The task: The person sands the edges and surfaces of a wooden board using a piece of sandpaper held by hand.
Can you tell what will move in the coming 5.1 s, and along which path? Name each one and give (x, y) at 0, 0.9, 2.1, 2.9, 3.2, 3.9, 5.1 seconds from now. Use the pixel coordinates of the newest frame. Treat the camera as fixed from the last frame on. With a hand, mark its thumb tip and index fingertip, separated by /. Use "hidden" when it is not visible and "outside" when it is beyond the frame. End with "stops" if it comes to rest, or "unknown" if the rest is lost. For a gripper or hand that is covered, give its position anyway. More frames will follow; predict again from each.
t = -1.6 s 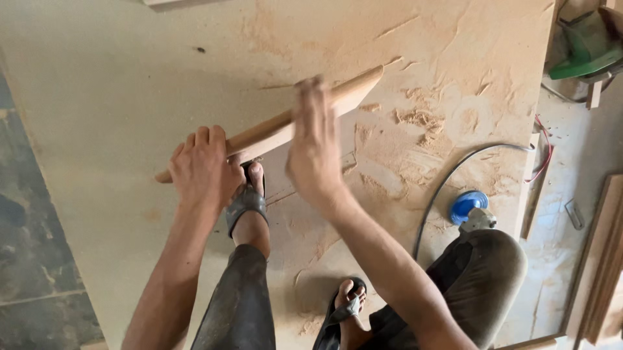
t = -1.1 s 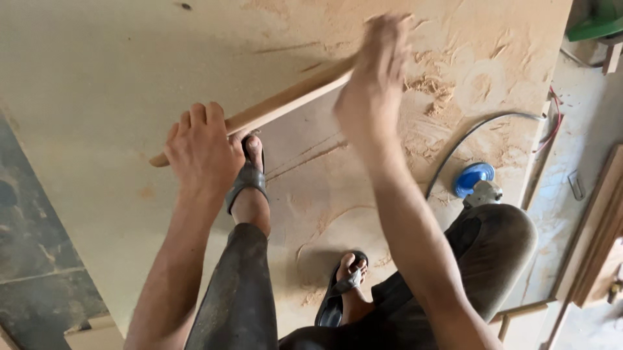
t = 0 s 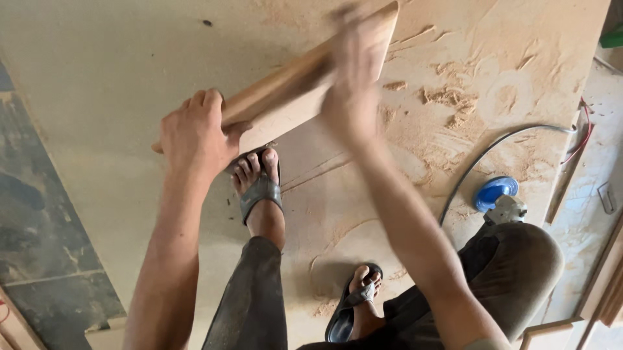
wooden board: (284, 95) (287, 91) (302, 77) (269, 96) (273, 91) (277, 100) (289, 92)
piece of dark sandpaper: (345, 16) (308, 27) hidden (336, 8) (309, 29) hidden (226, 86)
left hand: (242, 123)/(218, 108) (242, 117)/(214, 99) (302, 122)/(287, 97) (227, 121)/(197, 100) (227, 122)/(200, 100) (230, 125)/(197, 109) (227, 134)/(204, 111)
right hand: (355, 79)/(350, 16) (321, 81)/(321, 29) unknown

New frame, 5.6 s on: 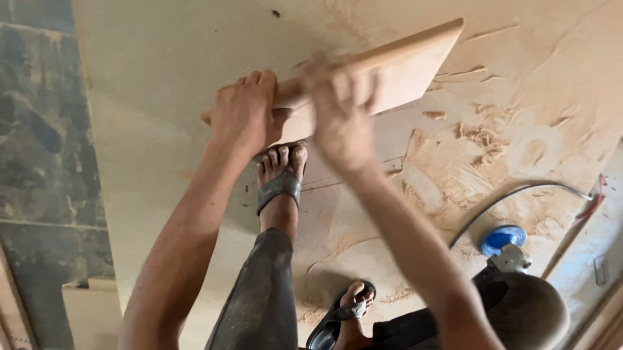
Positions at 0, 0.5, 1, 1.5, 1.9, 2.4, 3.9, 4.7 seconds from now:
wooden board: (346, 86) (331, 88) (339, 92) (343, 95) (348, 89) (351, 91) (335, 92) (331, 87)
piece of dark sandpaper: (314, 64) (405, 30) (400, 41) (349, 53) (312, 62) (308, 61) (456, 13) (382, 25)
left hand: (282, 114)/(268, 90) (280, 113)/(266, 91) (286, 116)/(271, 97) (288, 120)/(271, 97) (284, 112)/(267, 86) (289, 115)/(268, 86) (288, 100)/(266, 67) (290, 101)/(265, 75)
right hand: (353, 91)/(327, 55) (414, 62)/(399, 27) (410, 66)/(405, 39) (506, 42)/(497, 21) (335, 103)/(315, 74) (340, 98)/(320, 63) (406, 55)/(416, 20) (407, 63)/(416, 25)

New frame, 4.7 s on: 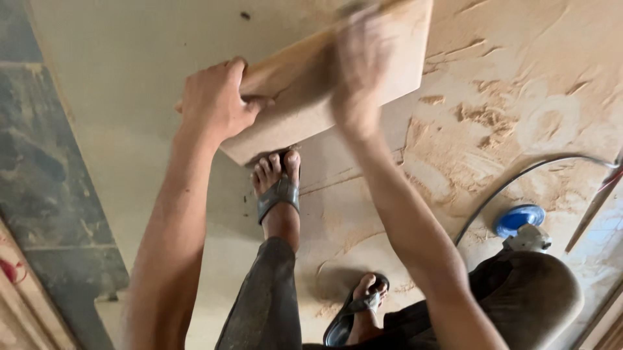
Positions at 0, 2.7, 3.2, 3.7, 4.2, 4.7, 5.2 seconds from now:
wooden board: (310, 86) (309, 85) (316, 82) (317, 90) (320, 85) (330, 89) (282, 107)
piece of dark sandpaper: (355, 12) hidden hidden hidden hidden hidden (428, 122)
left hand: (268, 106)/(239, 82) (265, 105)/(241, 83) (268, 104)/(236, 78) (271, 106)/(237, 82) (268, 109)/(241, 85) (270, 117)/(251, 102) (387, 50)/(431, 7)

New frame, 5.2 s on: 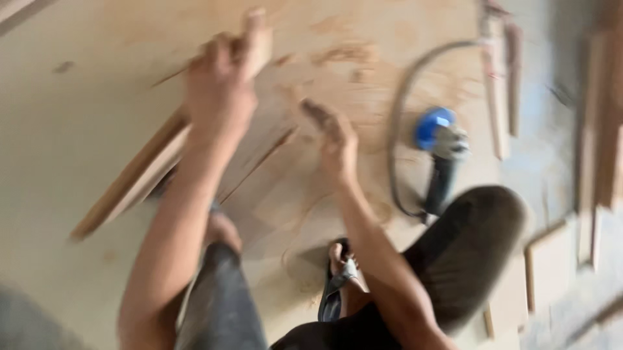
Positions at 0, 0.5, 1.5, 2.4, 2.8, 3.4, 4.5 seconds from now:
wooden board: (161, 156) (233, 87) (183, 44) (171, 110) (165, 144) (177, 133) (173, 180)
piece of dark sandpaper: (314, 113) (342, 107) (377, 122) (308, 50) (182, 36) hidden (219, 74)
left hand: (238, 69)/(246, 23) (224, 76)/(231, 46) (117, 48)/(93, 34) (98, 114)/(91, 108) (134, 142)/(63, 109) (168, 137)/(107, 100) (146, 96)/(144, 129)
right hand: (330, 119)/(316, 106) (352, 117)/(345, 104) (399, 124)/(383, 111) (330, 68)/(320, 28) (221, 97)/(209, 47) (229, 136)/(232, 68) (182, 170)/(220, 108)

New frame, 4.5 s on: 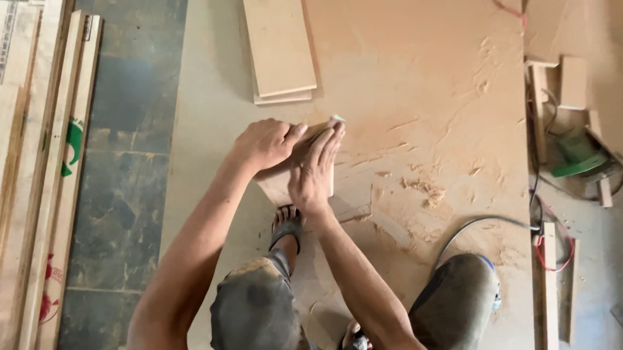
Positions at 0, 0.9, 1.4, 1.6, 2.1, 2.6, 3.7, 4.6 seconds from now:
wooden board: (287, 167) (291, 160) (293, 156) (296, 156) (299, 151) (293, 152) (290, 148) (295, 147)
piece of dark sandpaper: (335, 122) (337, 125) (324, 106) (327, 106) (333, 107) (339, 108) (328, 104) (317, 103)
left hand: (302, 123)/(287, 141) (306, 120)/(290, 136) (300, 123)/(282, 142) (300, 121)/(286, 137) (303, 121)/(292, 133) (300, 123)/(279, 140) (298, 119)/(282, 133) (296, 116)/(279, 129)
right hand: (296, 160)/(329, 135) (308, 149)/(339, 126) (316, 144)/(333, 117) (318, 151)/(334, 122) (317, 154)/(340, 124) (302, 154)/(334, 128) (311, 156)/(335, 124) (319, 156)/(336, 122)

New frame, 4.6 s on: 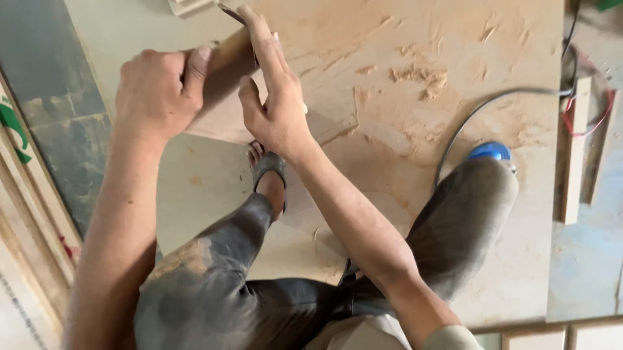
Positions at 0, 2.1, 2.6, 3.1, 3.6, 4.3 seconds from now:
wooden board: (224, 92) (229, 87) (225, 87) (236, 97) (228, 100) (234, 91)
piece of dark sandpaper: (233, 15) (289, 73) (284, 56) hidden hidden hidden
left hand: (203, 49)/(197, 71) (197, 46)/(184, 73) (193, 44)/(186, 48) (216, 71)/(194, 87) (221, 83)/(184, 73) (220, 77)/(192, 44)
right hand: (267, 93)/(268, 39) (257, 117)/(281, 73) (250, 113)/(277, 71) (270, 111)/(288, 72) (269, 112)/(277, 73) (258, 116)/(274, 71)

